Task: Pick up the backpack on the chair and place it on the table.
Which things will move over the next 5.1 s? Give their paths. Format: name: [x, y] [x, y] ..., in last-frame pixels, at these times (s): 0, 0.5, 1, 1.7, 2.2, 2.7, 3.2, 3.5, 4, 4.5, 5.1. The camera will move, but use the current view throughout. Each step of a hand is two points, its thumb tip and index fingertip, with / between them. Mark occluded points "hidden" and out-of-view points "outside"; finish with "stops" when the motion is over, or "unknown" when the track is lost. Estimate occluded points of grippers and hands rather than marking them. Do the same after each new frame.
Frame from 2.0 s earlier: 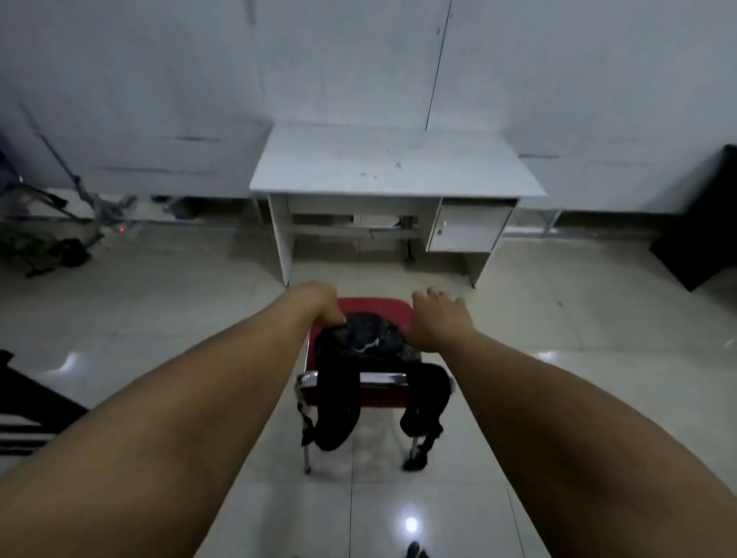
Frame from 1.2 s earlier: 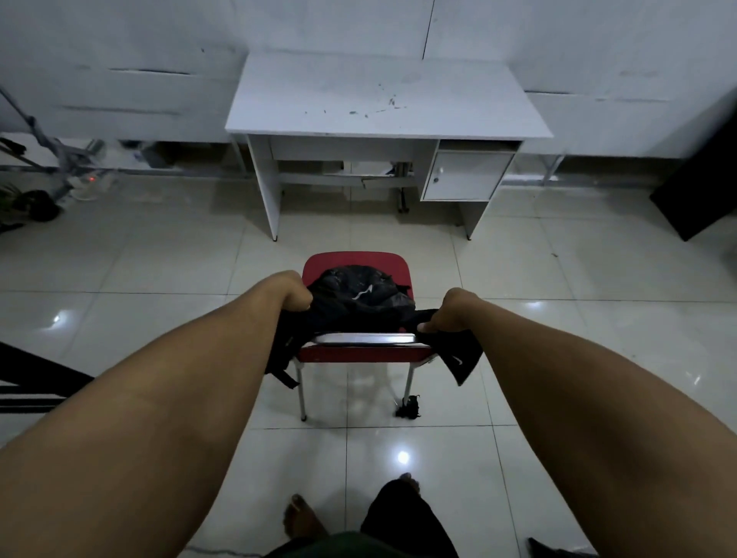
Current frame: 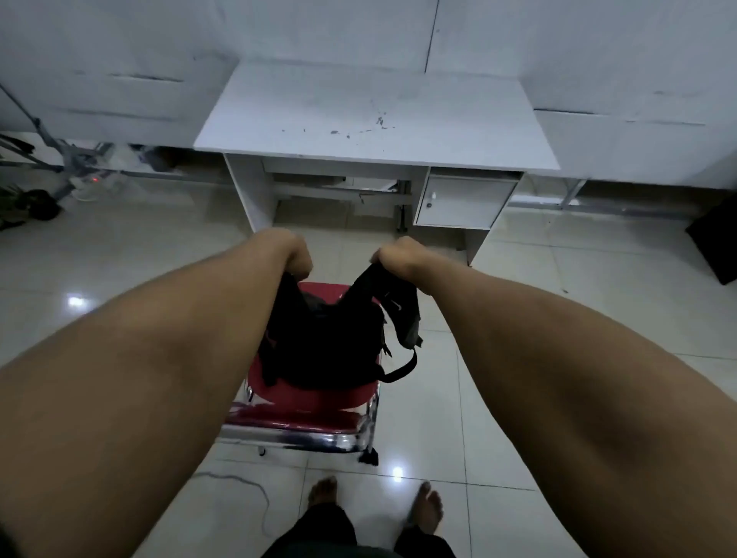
black backpack: [328, 342] [339, 346] [385, 345] [563, 328] [594, 259] [624, 159] [607, 58] [564, 29] [534, 10] [515, 11] [503, 18]
left hand: [288, 274]/[277, 280] [309, 330]/[312, 316] [382, 291]/[380, 288] [531, 235]/[528, 244] [541, 190]/[537, 188] [570, 116]/[572, 110] outside outside outside outside outside
right hand: [374, 261]/[378, 270] [376, 276]/[379, 287] [419, 310]/[427, 306] [532, 287]/[551, 264] [597, 211]/[590, 206] [637, 115]/[642, 113] outside outside outside outside outside

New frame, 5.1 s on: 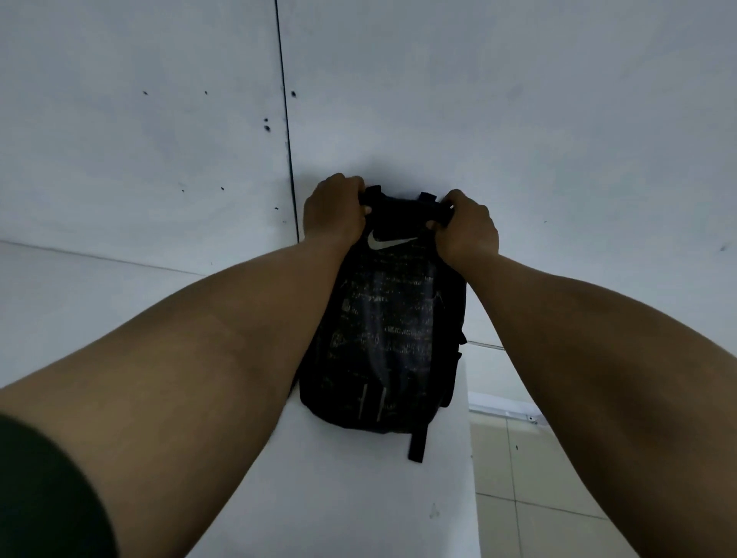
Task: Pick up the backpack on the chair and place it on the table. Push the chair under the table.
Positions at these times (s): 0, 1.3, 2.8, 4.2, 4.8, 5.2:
left hand: [364, 202]/[359, 194] [245, 342]/[249, 310] unknown
right hand: [433, 223]/[443, 211] [355, 348]/[386, 295] unknown

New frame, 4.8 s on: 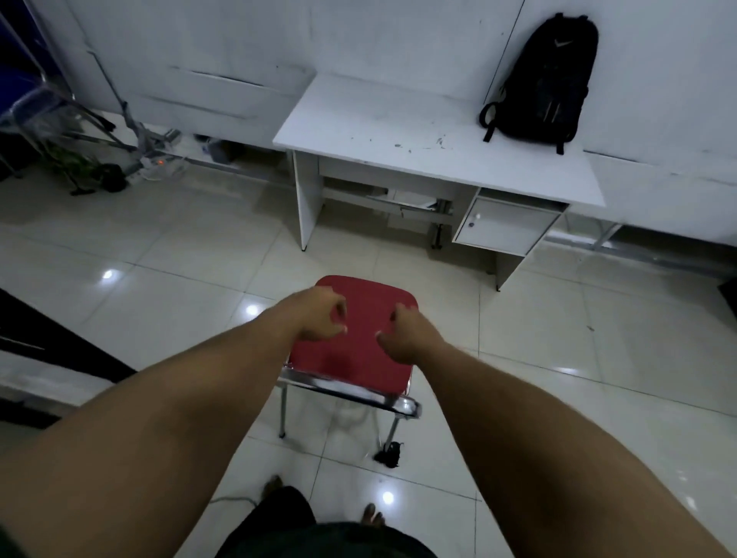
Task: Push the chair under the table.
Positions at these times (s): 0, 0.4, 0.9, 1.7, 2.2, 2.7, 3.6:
red chair with chrome frame: [357, 349] [348, 351] [355, 324] [367, 253] [382, 203] [387, 164] [401, 157]
left hand: [347, 330]/[343, 319] [318, 422]/[327, 377] [321, 354]/[341, 343] [344, 276]/[363, 272] [360, 221]/[374, 220] [370, 173]/[381, 172] [386, 153]/[393, 148]
right hand: [373, 335]/[394, 316] [334, 407]/[362, 391] [390, 372]/[380, 364] [404, 292]/[393, 286] [414, 233]/[402, 230] [410, 181]/[401, 178] [422, 158]/[413, 154]

